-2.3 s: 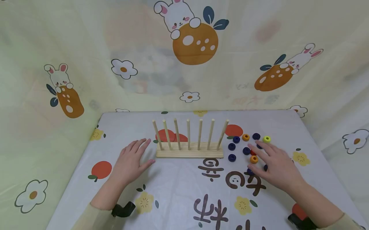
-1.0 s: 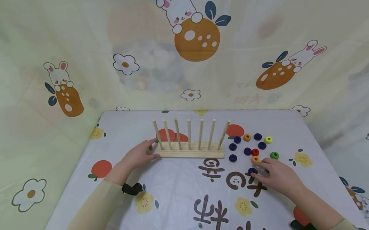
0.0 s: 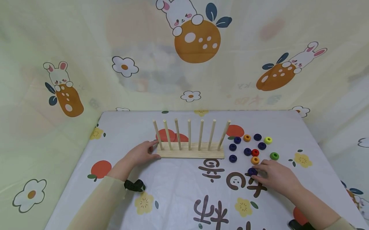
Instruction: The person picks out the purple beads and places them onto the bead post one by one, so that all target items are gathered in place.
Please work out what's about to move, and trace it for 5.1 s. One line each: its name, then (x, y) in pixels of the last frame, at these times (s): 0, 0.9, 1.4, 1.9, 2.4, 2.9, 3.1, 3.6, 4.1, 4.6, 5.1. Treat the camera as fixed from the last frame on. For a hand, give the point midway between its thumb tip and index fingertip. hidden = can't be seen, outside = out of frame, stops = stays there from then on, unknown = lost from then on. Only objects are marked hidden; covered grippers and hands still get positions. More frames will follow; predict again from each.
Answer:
purple bead: (253, 172) (252, 164) (249, 156) (245, 149) (243, 136) (240, 122) (238, 120) (232, 118) (230, 120) stops
right hand: (256, 172) (256, 165) (255, 158) (251, 149) (248, 137) (246, 124) (245, 122) (239, 121) (236, 122) stops

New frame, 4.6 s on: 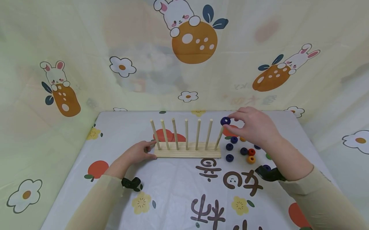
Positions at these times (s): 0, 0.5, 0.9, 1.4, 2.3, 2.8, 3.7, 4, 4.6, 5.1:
purple bead: (225, 121) (225, 121) (215, 149) stops
right hand: (232, 123) (232, 124) (232, 124) (234, 124) (244, 137) (251, 148) (267, 165) (270, 168) (271, 170) (270, 167)

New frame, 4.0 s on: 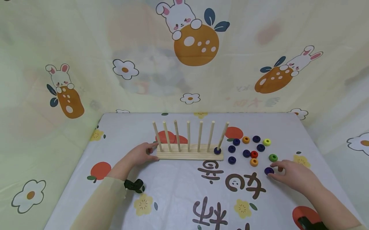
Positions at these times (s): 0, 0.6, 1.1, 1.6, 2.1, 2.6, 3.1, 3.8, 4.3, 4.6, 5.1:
purple bead: (269, 171) (269, 171) (268, 168) (266, 162) (260, 156) (253, 146) (246, 136) (240, 123) (235, 121) (233, 120) (229, 121)
right hand: (273, 171) (273, 172) (273, 169) (270, 165) (266, 157) (258, 148) (252, 138) (246, 125) (242, 122) (239, 123) (236, 123)

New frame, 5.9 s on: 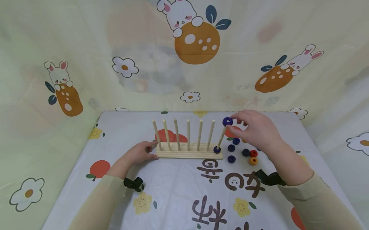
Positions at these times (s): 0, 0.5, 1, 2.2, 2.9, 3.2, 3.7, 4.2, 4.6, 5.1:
purple bead: (228, 122) (218, 147) stops
purple bead: (231, 159) (231, 159) (231, 159) (231, 159) (231, 159) (231, 159) (231, 159) (231, 159) (232, 156) (234, 152)
right hand: (234, 124) (234, 124) (235, 125) (237, 139) (237, 152) (237, 154) (236, 159) (236, 159) (237, 157) (240, 153)

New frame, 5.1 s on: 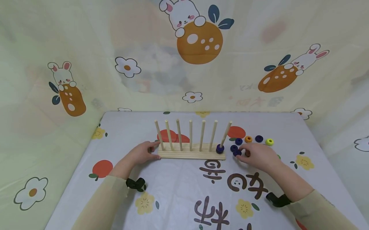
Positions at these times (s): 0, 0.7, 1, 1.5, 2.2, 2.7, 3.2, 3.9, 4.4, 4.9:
purple bead: (237, 153) (240, 144) (241, 141) (241, 135) (241, 123) (237, 122) (233, 121) (230, 121) stops
right hand: (242, 154) (245, 147) (246, 143) (247, 137) (247, 127) (244, 124) (239, 123) (236, 123) stops

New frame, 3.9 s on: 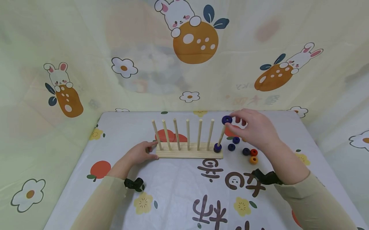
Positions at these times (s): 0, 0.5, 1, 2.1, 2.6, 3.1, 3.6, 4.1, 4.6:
purple bead: (227, 120) (227, 122) (227, 122) (219, 144) stops
right hand: (232, 122) (233, 124) (233, 124) (236, 128) (241, 135) (245, 147) (249, 151) stops

